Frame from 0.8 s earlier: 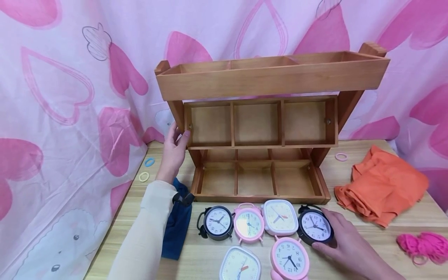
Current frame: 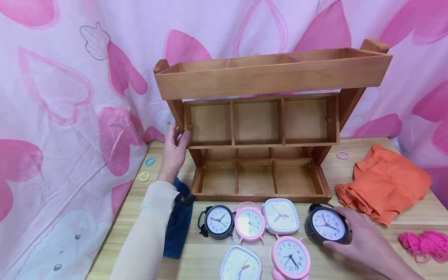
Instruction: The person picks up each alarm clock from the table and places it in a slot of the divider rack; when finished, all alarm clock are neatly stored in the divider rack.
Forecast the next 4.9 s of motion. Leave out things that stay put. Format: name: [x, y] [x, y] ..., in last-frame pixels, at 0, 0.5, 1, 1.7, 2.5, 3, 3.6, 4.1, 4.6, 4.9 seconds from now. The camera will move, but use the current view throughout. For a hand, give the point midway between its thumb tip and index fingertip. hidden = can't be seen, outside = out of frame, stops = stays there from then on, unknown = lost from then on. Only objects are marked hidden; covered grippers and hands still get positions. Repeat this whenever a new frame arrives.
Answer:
black round alarm clock: [327, 226] [315, 188] [297, 173] stops
right hand: [331, 228] [321, 190] [300, 175] [299, 181] [302, 180] [304, 219] [297, 263] [295, 262] [293, 262] [295, 251]

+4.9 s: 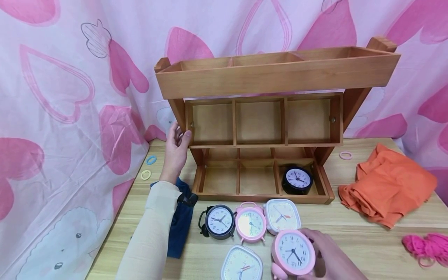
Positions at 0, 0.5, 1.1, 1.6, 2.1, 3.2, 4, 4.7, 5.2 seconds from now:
pink twin-bell alarm clock: [293, 253] [279, 199] [264, 172] [259, 173] [258, 176] [258, 172] stops
white square alarm clock: [283, 215] [283, 215] [283, 215] [283, 215] [283, 215] [283, 215] [283, 218] [291, 215] [272, 196]
right hand: [297, 253] [285, 203] [268, 174] [264, 177] [273, 175] [291, 215] [288, 222] [297, 219] [278, 198]

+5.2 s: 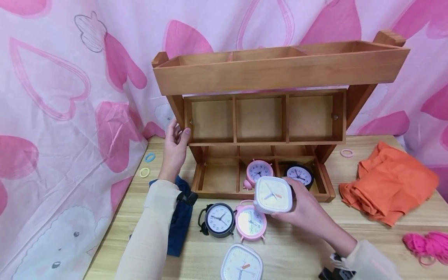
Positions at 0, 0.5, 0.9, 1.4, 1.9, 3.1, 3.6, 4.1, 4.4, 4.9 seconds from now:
white square alarm clock: [273, 195] [237, 177] [224, 171] [217, 172] [219, 173] stops
pink twin-bell alarm clock: [251, 222] [251, 222] [251, 222] [251, 222] [251, 222] [251, 222] [251, 222] [251, 222] [252, 223] [269, 195]
right hand: [279, 197] [241, 179] [227, 173] [220, 170] [222, 170] [262, 220] [257, 223] [255, 225] [256, 225] [275, 199]

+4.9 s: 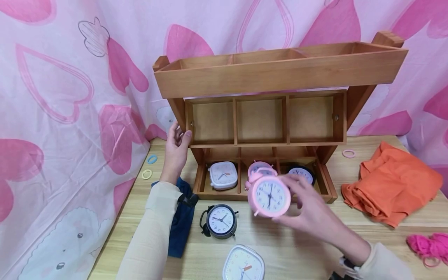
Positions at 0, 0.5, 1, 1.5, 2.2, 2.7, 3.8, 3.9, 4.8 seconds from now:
pink twin-bell alarm clock: [270, 196] [319, 134] [318, 121] [315, 124] [311, 122] stops
white square alarm clock: [244, 265] [244, 265] [244, 265] [244, 265] [244, 265] [244, 265] [241, 266] [241, 266] [256, 186]
right hand: [276, 200] [323, 141] [323, 124] [323, 126] [304, 156] [253, 236] [237, 270] [237, 270] [257, 188]

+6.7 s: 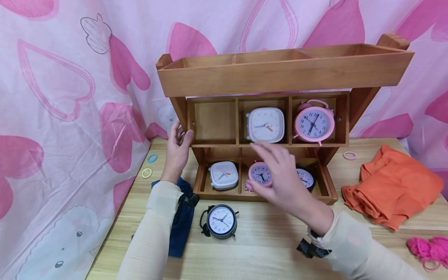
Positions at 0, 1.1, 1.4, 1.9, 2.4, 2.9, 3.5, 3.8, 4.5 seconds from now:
black twin-bell alarm clock: [221, 221] [221, 221] [221, 221] [220, 221] [220, 221] [225, 205] [227, 158] [222, 134] [213, 126]
right hand: [250, 163] [225, 222] [225, 223] [222, 223] [221, 224] [228, 207] [232, 159] [225, 135] [213, 131]

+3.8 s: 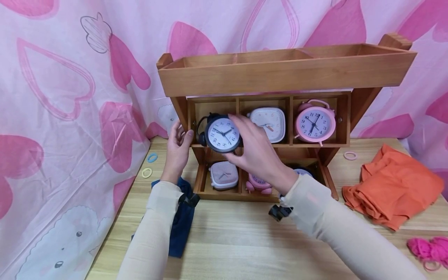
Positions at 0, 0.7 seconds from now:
black twin-bell alarm clock: [223, 134] [213, 126]
right hand: [226, 135] [213, 131]

